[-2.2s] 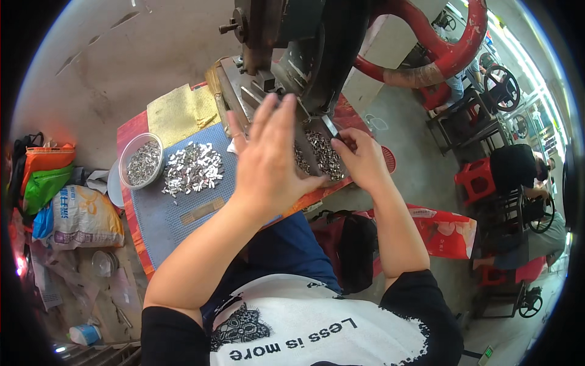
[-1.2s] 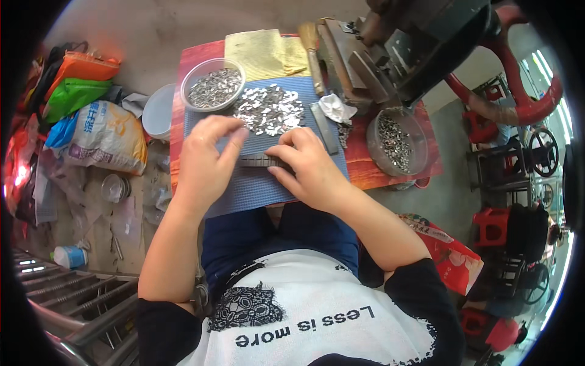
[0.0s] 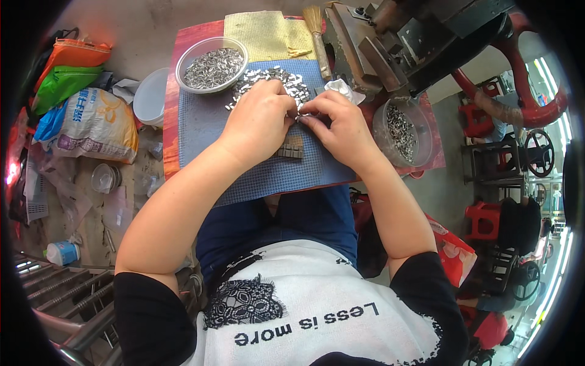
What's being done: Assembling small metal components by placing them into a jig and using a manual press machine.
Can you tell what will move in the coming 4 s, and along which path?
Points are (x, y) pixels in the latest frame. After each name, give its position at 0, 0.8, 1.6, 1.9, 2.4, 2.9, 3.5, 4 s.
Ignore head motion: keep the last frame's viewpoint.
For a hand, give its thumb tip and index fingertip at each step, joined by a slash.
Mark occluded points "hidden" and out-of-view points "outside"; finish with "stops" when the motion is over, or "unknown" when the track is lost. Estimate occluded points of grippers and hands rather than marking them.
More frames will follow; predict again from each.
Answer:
left hand: (286, 121)/(288, 114) (244, 124)/(241, 118) (253, 129)/(254, 122) (240, 126)/(238, 120) (237, 152)/(236, 146) (239, 124)/(239, 116) (246, 153)/(243, 146) (261, 118)/(259, 110)
right hand: (305, 121)/(308, 115) (306, 153)/(306, 144) (308, 124)/(309, 115) (304, 130)/(303, 119) (293, 152)/(294, 144) (292, 152)/(294, 145) (282, 127)/(288, 119) (294, 125)/(295, 119)

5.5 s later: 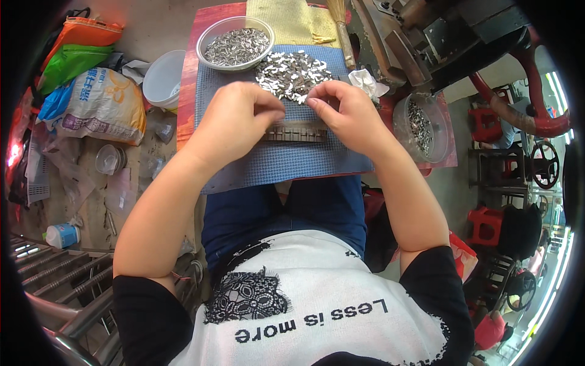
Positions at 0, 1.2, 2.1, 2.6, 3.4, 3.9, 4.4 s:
left hand: (277, 122)/(278, 117) (275, 141)/(266, 124) (271, 128)/(264, 115) (252, 93)/(241, 61) (245, 53)/(245, 43) (246, 51)/(250, 40) (244, 43)/(246, 36)
right hand: (310, 104)/(312, 100) (296, 95)/(301, 92) (298, 134)/(298, 127) (326, 111)/(327, 106) (281, 45)/(285, 43) (237, 39)/(250, 41) (235, 30)/(247, 38)

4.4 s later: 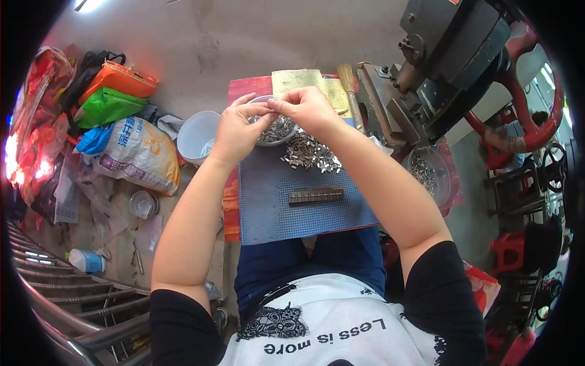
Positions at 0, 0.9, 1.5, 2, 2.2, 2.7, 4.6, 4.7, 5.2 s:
slotted metal jig bar: (316, 197) (316, 197) (316, 197) (290, 194) (289, 194) (298, 195) hidden (314, 195) (313, 196)
left hand: (275, 118)/(275, 111) (238, 110)/(239, 103) (268, 140)/(261, 132) (295, 200)/(282, 190) (296, 199)/(283, 192) (297, 201)/(286, 194) unknown
right hand: (266, 106)/(276, 112) (240, 105)/(253, 100) (284, 147)/(292, 149) (291, 189)/(298, 181) (291, 189)/(298, 181) (306, 189)/(312, 182) (339, 188)/(343, 183) (340, 184)/(344, 179) (326, 127)/(329, 126)

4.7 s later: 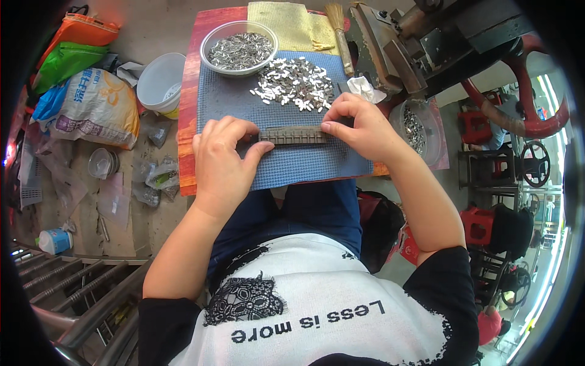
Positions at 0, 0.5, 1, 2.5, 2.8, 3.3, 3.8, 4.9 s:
slotted metal jig bar: (292, 137) (290, 138) (297, 137) (402, 66) (404, 69) (390, 61) (378, 55) (402, 68)
flat gray metal cover plate: (344, 88) (346, 95) (348, 102) (407, 60) (407, 64) (394, 55) (379, 51) (405, 65)
left hand: (266, 145)/(253, 137) (268, 147)/(257, 139) (265, 137)/(257, 129) (411, 99)/(386, 28) (411, 96)/(385, 25) (408, 80)/(370, 14) (389, 62)/(355, 21) (413, 98)/(384, 27)
right hand: (322, 127)/(326, 122) (311, 59)/(315, 59) (354, 123)/(358, 112) (414, 74)/(420, 73) (422, 67)/(421, 68) (381, 112)/(382, 108) (311, 134)/(314, 128) (429, 68)/(425, 65)

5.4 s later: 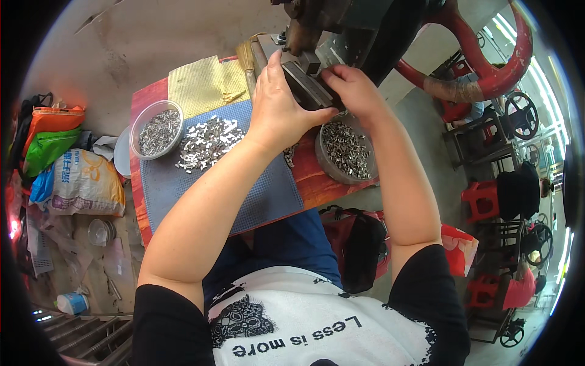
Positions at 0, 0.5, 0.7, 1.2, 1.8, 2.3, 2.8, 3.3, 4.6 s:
slotted metal jig bar: (304, 89) (307, 86) (295, 80) (296, 65) (299, 87) (366, 133) (356, 122) (321, 144) (217, 200)
flat gray metal cover plate: (309, 83) (312, 82) (301, 76) (301, 62) (304, 82) (370, 131) (278, 146) (258, 139) (258, 139)
left hand: (329, 113)/(274, 52) (332, 114)/(276, 50) (322, 105)/(267, 41) (316, 88)/(269, 31) (324, 118)/(264, 48) (361, 164)/(367, 75) (291, 169)/(262, 102) (247, 148)/(226, 113) (220, 169)/(216, 163)
right hand: (319, 73)/(317, 79) (461, 70)/(489, 91) (478, 69)/(499, 76) (497, 55)/(504, 58) (470, 70)/(483, 72) (388, 124)/(372, 127) (357, 126)/(359, 124) (312, 155)/(305, 148) (253, 194)/(252, 187)

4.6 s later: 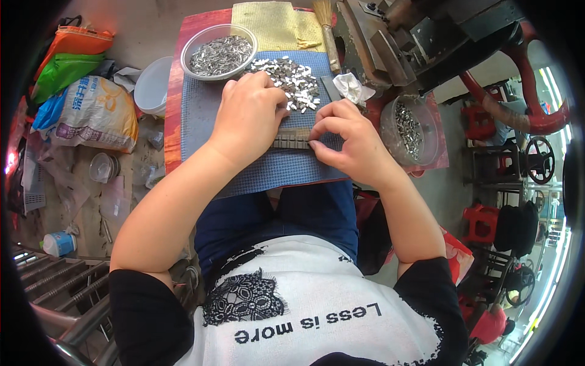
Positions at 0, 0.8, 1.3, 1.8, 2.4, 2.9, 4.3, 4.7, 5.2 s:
slotted metal jig bar: (291, 143) (291, 143) (291, 143) (291, 143) (274, 142) stops
left hand: (281, 112)/(279, 105) (258, 115)/(258, 109) (257, 124)/(253, 118) (250, 146)/(247, 139) (249, 153)/(245, 135) (237, 97)/(232, 94) (250, 139)/(246, 135) (250, 132)/(249, 126) (256, 106)/(253, 100)
right hand: (315, 147)/(317, 139) (306, 115)/(310, 111) (308, 146)/(308, 138) (305, 110)/(307, 88) (248, 95)/(247, 84) (259, 103)/(262, 94) (285, 111)/(285, 104) stops

